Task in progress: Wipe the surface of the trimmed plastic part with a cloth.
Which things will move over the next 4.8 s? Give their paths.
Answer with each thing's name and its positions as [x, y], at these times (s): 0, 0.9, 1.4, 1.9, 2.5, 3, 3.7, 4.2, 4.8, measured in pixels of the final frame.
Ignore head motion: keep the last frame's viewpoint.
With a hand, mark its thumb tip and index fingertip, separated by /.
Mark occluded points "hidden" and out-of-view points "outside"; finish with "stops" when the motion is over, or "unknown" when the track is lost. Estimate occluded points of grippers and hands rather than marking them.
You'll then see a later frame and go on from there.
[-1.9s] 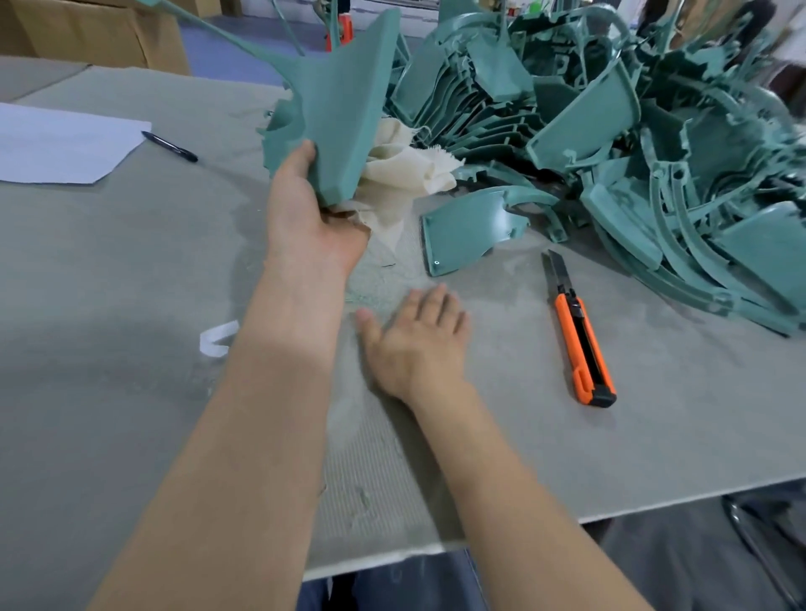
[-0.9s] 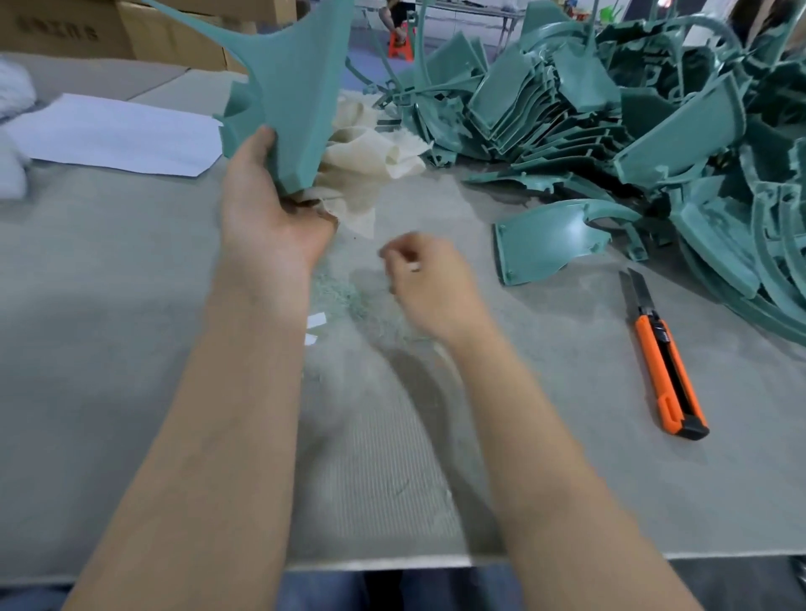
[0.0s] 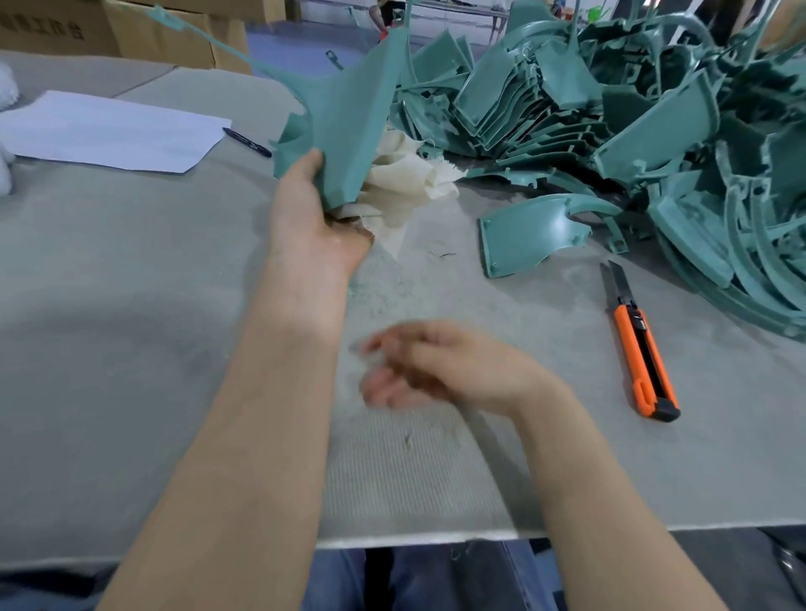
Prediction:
teal plastic part with long thin arm: [340, 120] [770, 161] outside [484, 175] [406, 221] [377, 183] [421, 224] [403, 248] [413, 280]
off-white cloth: [401, 183] [781, 261] [723, 316] [625, 202] [438, 175] [367, 192] [517, 194] [454, 204] [491, 204]
left hand: [341, 155]/[358, 142] [736, 185]/[769, 189] [769, 207]/[796, 214] [469, 161]/[473, 157] [393, 184]/[437, 191] [348, 178]/[389, 196] [376, 192]/[420, 196] [380, 206]/[407, 219] [382, 222]/[414, 236]
right hand: [387, 353]/[362, 359] outside [774, 238]/[753, 222] [675, 171]/[638, 187] [426, 181]/[418, 192] [354, 197]/[356, 190] [548, 175]/[503, 207] [441, 184]/[441, 166] [495, 173]/[478, 167]

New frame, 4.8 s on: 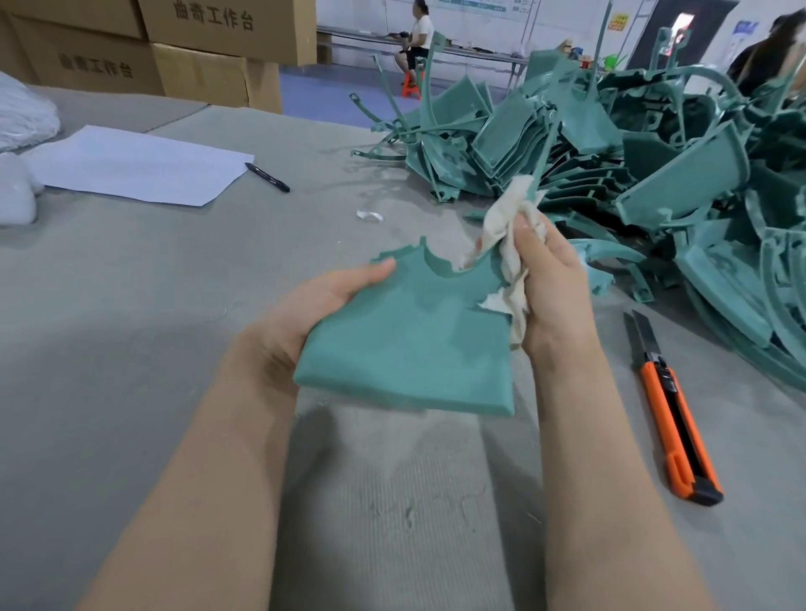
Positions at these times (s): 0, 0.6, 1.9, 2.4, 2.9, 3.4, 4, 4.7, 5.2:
teal plastic part with long thin arm: [422, 330] [382, 263] [370, 267] [364, 262] [356, 198] [331, 207] [388, 239] [391, 265] [391, 265]
off-white cloth: [508, 252] [488, 290] [528, 266] [548, 282] [334, 229] [389, 199] [456, 235] [442, 282] [441, 282]
left hand: [392, 269]/[425, 284] [380, 270]/[386, 247] [358, 274]/[365, 256] [349, 255]/[362, 241] [292, 194]/[342, 210] [338, 201]/[380, 208] [370, 207]/[390, 214] [386, 218]/[401, 242] [386, 219]/[398, 241]
right hand: [512, 221]/[494, 215] [524, 255]/[499, 264] [557, 233]/[592, 194] [610, 266]/[572, 266] [318, 281]/[316, 242] [370, 209]/[385, 177] [460, 203]/[475, 175] [443, 244]/[435, 243] [444, 245]/[438, 249]

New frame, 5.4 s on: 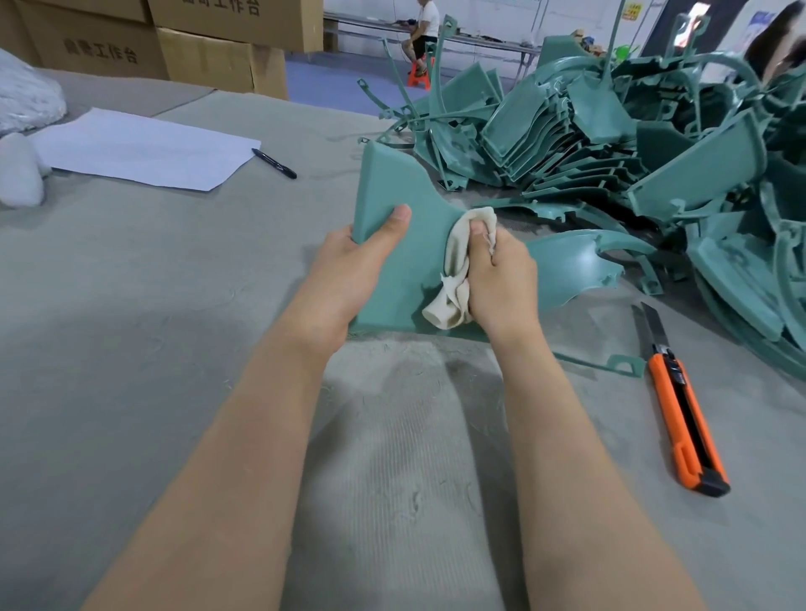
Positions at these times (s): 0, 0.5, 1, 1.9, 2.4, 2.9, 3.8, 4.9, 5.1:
teal plastic part with long thin arm: [411, 252] [404, 261] [405, 266] [423, 256] [412, 233] [484, 264] [364, 199] [428, 218] [430, 233]
off-white cloth: [458, 271] [450, 280] [449, 281] [520, 254] [436, 233] [374, 170] [321, 227] [495, 257] [503, 255]
left hand: [409, 207]/[420, 229] [403, 226]/[409, 239] [406, 226]/[411, 239] [409, 220]/[417, 227] [428, 249]/[439, 261] [411, 253]/[419, 248] [284, 175]/[355, 208] [442, 242]/[454, 229] [403, 205]/[442, 208]
right hand: [478, 220]/[470, 258] [463, 238]/[461, 251] [468, 229]/[464, 260] [560, 225]/[554, 224] [452, 189]/[438, 165] [399, 220]/[381, 165] [339, 266]/[324, 220] [532, 226]/[515, 240] [528, 215]/[518, 228]

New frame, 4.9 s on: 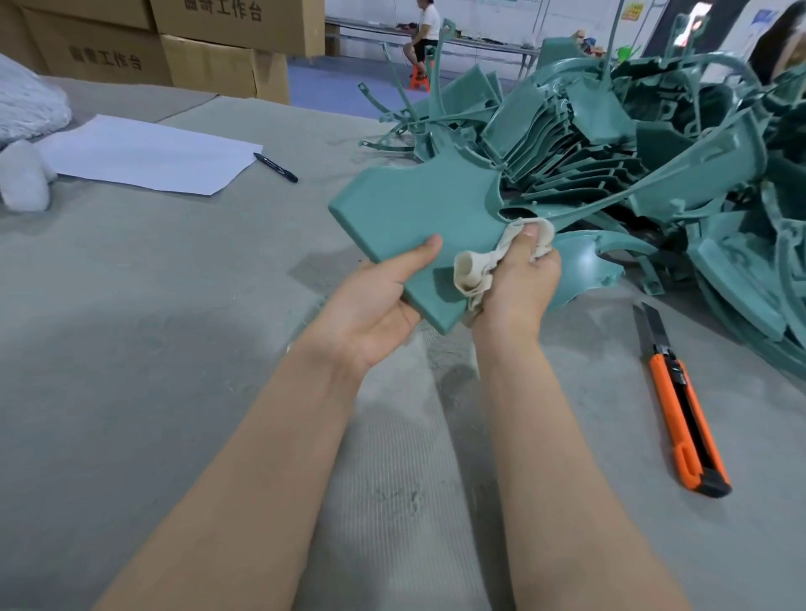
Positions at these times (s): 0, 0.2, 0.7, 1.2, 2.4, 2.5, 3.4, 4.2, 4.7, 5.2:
teal plastic part with long thin arm: [426, 220] [428, 235] [435, 297] [412, 272] [436, 242] [438, 249] [434, 245] [390, 198] [417, 234] [410, 282]
off-white cloth: [494, 258] [501, 256] [512, 255] [474, 254] [373, 304] [376, 305] [385, 308] [419, 285] [498, 272] [476, 275]
left hand: [440, 244]/[452, 230] [401, 208]/[439, 210] [417, 267]/[441, 258] [391, 222]/[417, 229] [375, 201]/[416, 213] [375, 202]/[416, 215] [367, 205]/[408, 220] [376, 210]/[390, 203] [404, 228]/[414, 218] [415, 264]/[425, 256]
right hand: [530, 227]/[513, 242] [526, 216]/[515, 230] [520, 199]/[532, 240] [487, 200]/[490, 195] [380, 245]/[380, 188] [381, 243]/[381, 189] [381, 248]/[368, 200] [428, 227]/[427, 235] [505, 221]/[483, 248] [464, 225]/[452, 263]

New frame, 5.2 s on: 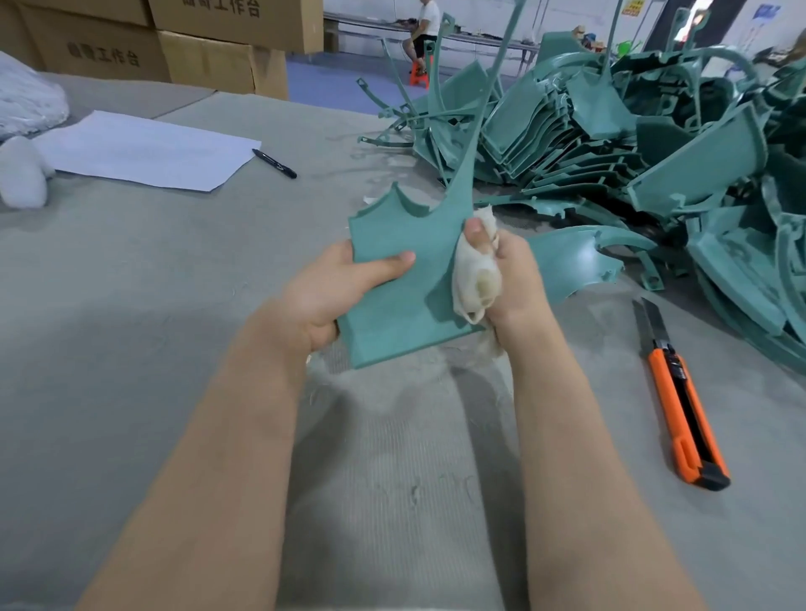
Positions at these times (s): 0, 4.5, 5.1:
teal plastic part with long thin arm: [409, 277] [461, 180] [390, 229]
off-white cloth: [476, 271] [467, 273] [444, 222]
left hand: [415, 259]/[424, 251] [439, 244]/[406, 168] [375, 198]/[384, 192]
right hand: [464, 220]/[452, 258] [499, 204]/[499, 212] [473, 181]/[502, 156]

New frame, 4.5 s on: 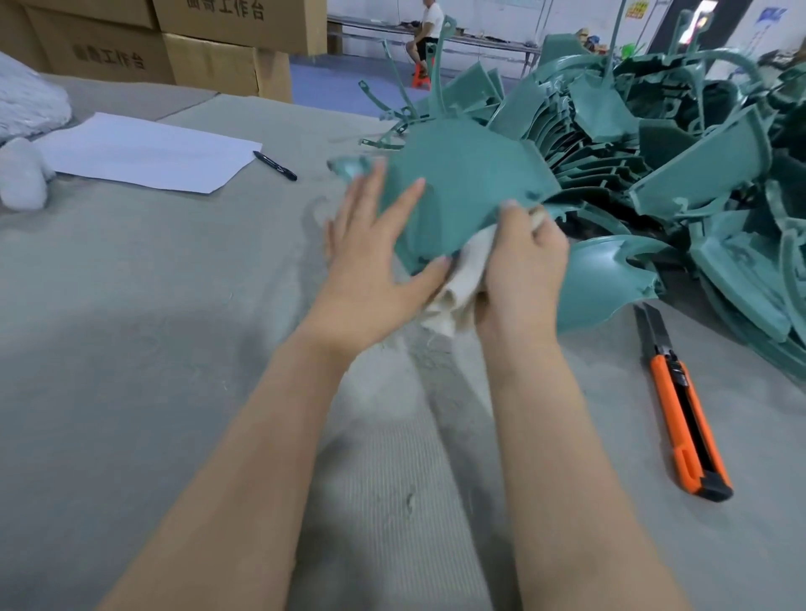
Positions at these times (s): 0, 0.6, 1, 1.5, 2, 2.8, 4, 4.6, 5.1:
teal plastic part with long thin arm: [460, 183] [388, 232] [384, 224] [394, 235] [405, 206] [361, 177] [388, 221] [363, 213] [379, 224]
off-white cloth: [466, 277] [443, 225] [465, 186] [465, 190] [360, 199] [374, 190] [454, 279] [444, 241] [465, 239]
left hand: [437, 248]/[404, 171] [373, 202]/[382, 195] [336, 176]/[402, 174] [368, 189]/[422, 190] [311, 182]/[361, 184] [264, 180]/[330, 158] [322, 161]/[348, 178] [283, 168]/[318, 172] [308, 172]/[333, 169]
right hand: [499, 207]/[498, 216] [472, 185]/[501, 159] [414, 217]/[432, 177] [422, 222]/[426, 183] [340, 257]/[334, 217] [364, 255]/[343, 215] [494, 206]/[467, 234] [443, 207]/[445, 207] [457, 217]/[454, 207]

